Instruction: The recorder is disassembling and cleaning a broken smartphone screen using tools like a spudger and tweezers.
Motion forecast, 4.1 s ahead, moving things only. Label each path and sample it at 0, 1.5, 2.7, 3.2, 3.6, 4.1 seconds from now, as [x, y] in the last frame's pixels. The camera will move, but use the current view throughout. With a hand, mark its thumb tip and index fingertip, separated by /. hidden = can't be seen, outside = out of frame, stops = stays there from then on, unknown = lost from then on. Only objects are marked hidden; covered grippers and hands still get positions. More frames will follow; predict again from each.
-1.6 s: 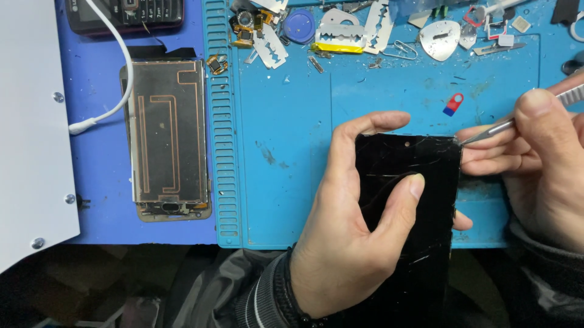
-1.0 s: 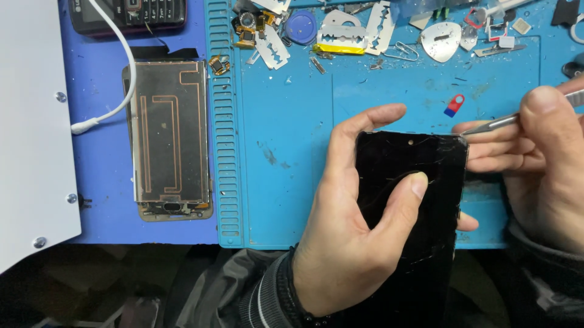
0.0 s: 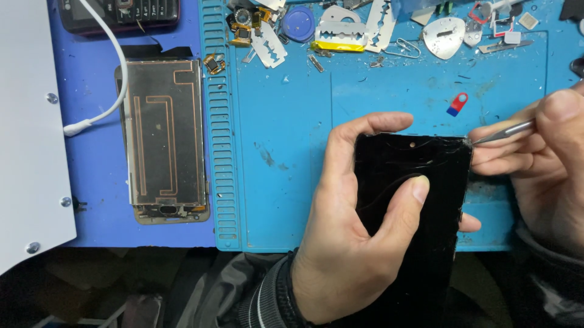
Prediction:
left hand: [424, 197]/[412, 125] [423, 198]/[408, 126] [415, 193]/[393, 129] [414, 190]/[398, 125] [415, 188]/[400, 125] [413, 189]/[392, 123]
right hand: [562, 101]/[534, 101] [562, 101]/[527, 88] [556, 101]/[507, 127] [559, 95]/[507, 111] [558, 104]/[511, 111] [554, 104]/[518, 107]

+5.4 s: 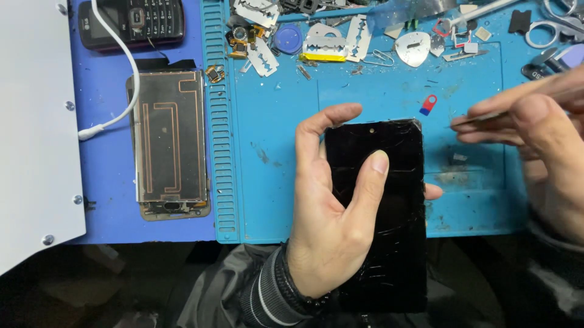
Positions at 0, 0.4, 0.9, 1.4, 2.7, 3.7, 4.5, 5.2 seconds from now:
cracked black phone screen: [378, 214] [377, 216] [378, 216] [381, 215] [384, 216] [381, 218] [366, 205] [380, 217]
metal scalpel: [525, 105] [507, 107] [512, 105] [502, 121] [498, 120] [497, 125] [509, 127] [499, 131]
left hand: [388, 167]/[360, 110] [385, 167]/[359, 110] [385, 169]/[359, 112] [390, 174]/[373, 116] [393, 172]/[373, 115] [386, 170]/[358, 112] [354, 152]/[318, 100] [385, 168]/[357, 111]
right hand: [534, 99]/[484, 106] [525, 102]/[505, 100] [537, 97]/[503, 100] [523, 109]/[512, 92] [501, 107]/[498, 97] [501, 118]/[507, 92] [516, 121]/[515, 117] [516, 123]/[513, 107]

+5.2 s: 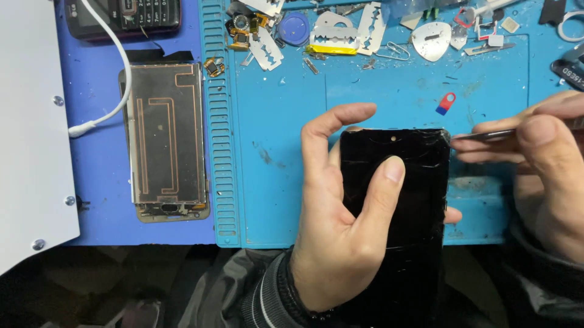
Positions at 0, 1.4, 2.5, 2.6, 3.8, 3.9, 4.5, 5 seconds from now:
metal scalpel: [525, 130] [516, 131] [534, 125] [531, 131] [535, 129] [532, 131] [518, 120] [513, 125]
left hand: [401, 174]/[371, 109] [403, 177]/[379, 111] [390, 164]/[358, 104] [396, 165]/[362, 104] [395, 162]/[356, 98] [401, 164]/[367, 101] [401, 164]/[369, 101] [402, 170]/[373, 105]
right hand: [545, 122]/[542, 104] [526, 118]/[516, 102] [566, 120]/[531, 119] [560, 127]/[509, 120] [541, 123]/[501, 116] [547, 123]/[559, 93] [543, 102]/[521, 114] [533, 112]/[526, 95]

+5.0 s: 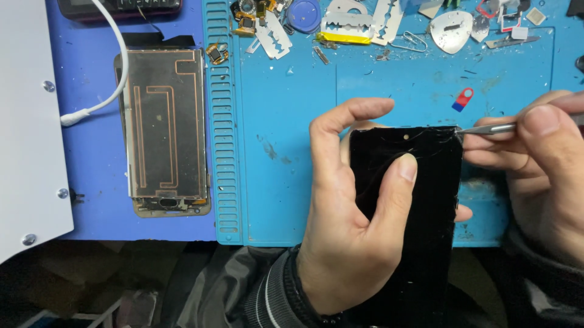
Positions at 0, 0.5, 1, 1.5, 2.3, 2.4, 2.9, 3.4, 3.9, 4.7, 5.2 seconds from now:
cracked black phone screen: [405, 224] [405, 226] [407, 227] [410, 223] [413, 166] [414, 165] [415, 179] [418, 184] [414, 177] [399, 218] [394, 217]
metal scalpel: [527, 126] [529, 129] [535, 137] [546, 124] outside outside outside outside outside [559, 112] [543, 113]
left hand: [416, 171]/[387, 101] [413, 169]/[380, 104] [412, 168]/[375, 104] [410, 159]/[384, 88] [401, 135]/[382, 69] [401, 133]/[386, 66] [404, 147]/[392, 77] [408, 151]/[392, 82] [404, 143]/[382, 76] [405, 158]/[382, 87] [400, 162]/[377, 88]
right hand: [549, 113]/[542, 95] [542, 122]/[550, 96] [549, 121]/[528, 127] [578, 113]/[554, 113] [517, 113]/[536, 104] [518, 109]/[530, 102] [515, 117]/[530, 106] [518, 94]/[508, 92] [513, 102]/[512, 100] [546, 105]/[503, 109] [536, 107]/[495, 115]

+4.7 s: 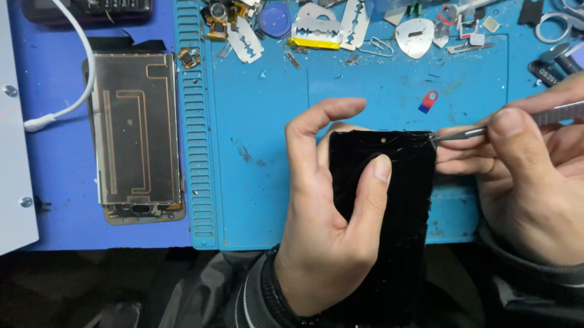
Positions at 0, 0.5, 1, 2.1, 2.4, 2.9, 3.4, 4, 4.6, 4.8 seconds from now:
cracked black phone screen: [381, 226] [377, 225] [374, 224] [372, 232] [370, 221] [372, 229] [366, 216] [373, 223] [375, 217] [377, 219]
metal scalpel: [520, 122] [507, 123] [503, 127] [503, 140] [513, 143] [508, 135] [514, 163] [508, 126] [496, 132] [494, 134]
left hand: [384, 169]/[359, 102] [379, 172]/[355, 103] [373, 169]/[347, 105] [369, 170]/[337, 112] [360, 162]/[328, 100] [368, 164]/[346, 99] [341, 152]/[299, 94] [366, 159]/[336, 99] [371, 163]/[344, 97] [370, 162]/[343, 98]
right hand: [508, 116]/[472, 120] [501, 117]/[465, 126] [503, 121]/[505, 96] [497, 135]/[503, 109] [543, 132]/[517, 137] [513, 127]/[514, 108] [450, 142]/[464, 140] [525, 112]/[519, 97] [516, 118]/[499, 118] [512, 114]/[495, 122]

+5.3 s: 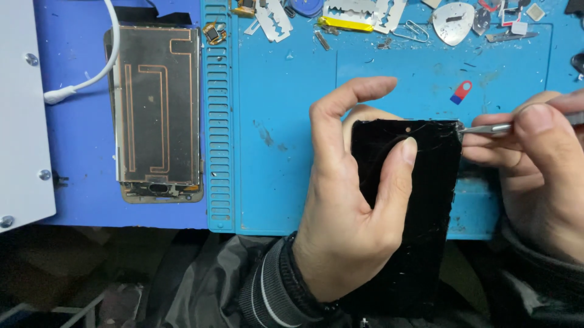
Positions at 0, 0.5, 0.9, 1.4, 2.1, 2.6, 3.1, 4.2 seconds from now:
metal scalpel: [529, 125] [530, 124] [533, 129] [533, 128] [518, 157] [552, 112] [535, 132] [527, 137]
left hand: [405, 154]/[381, 81] [402, 149]/[371, 84] [402, 148]/[371, 85] [402, 151]/[383, 88] [395, 148]/[372, 85] [396, 148]/[377, 84] [401, 145]/[381, 81] [433, 153]/[386, 78]
right hand: [542, 113]/[551, 89] [541, 112]/[546, 93] [534, 121]/[552, 102] [538, 111]/[517, 104] [484, 152]/[491, 150] outside/[543, 103] [563, 113]/[539, 113] [548, 128]/[528, 121]

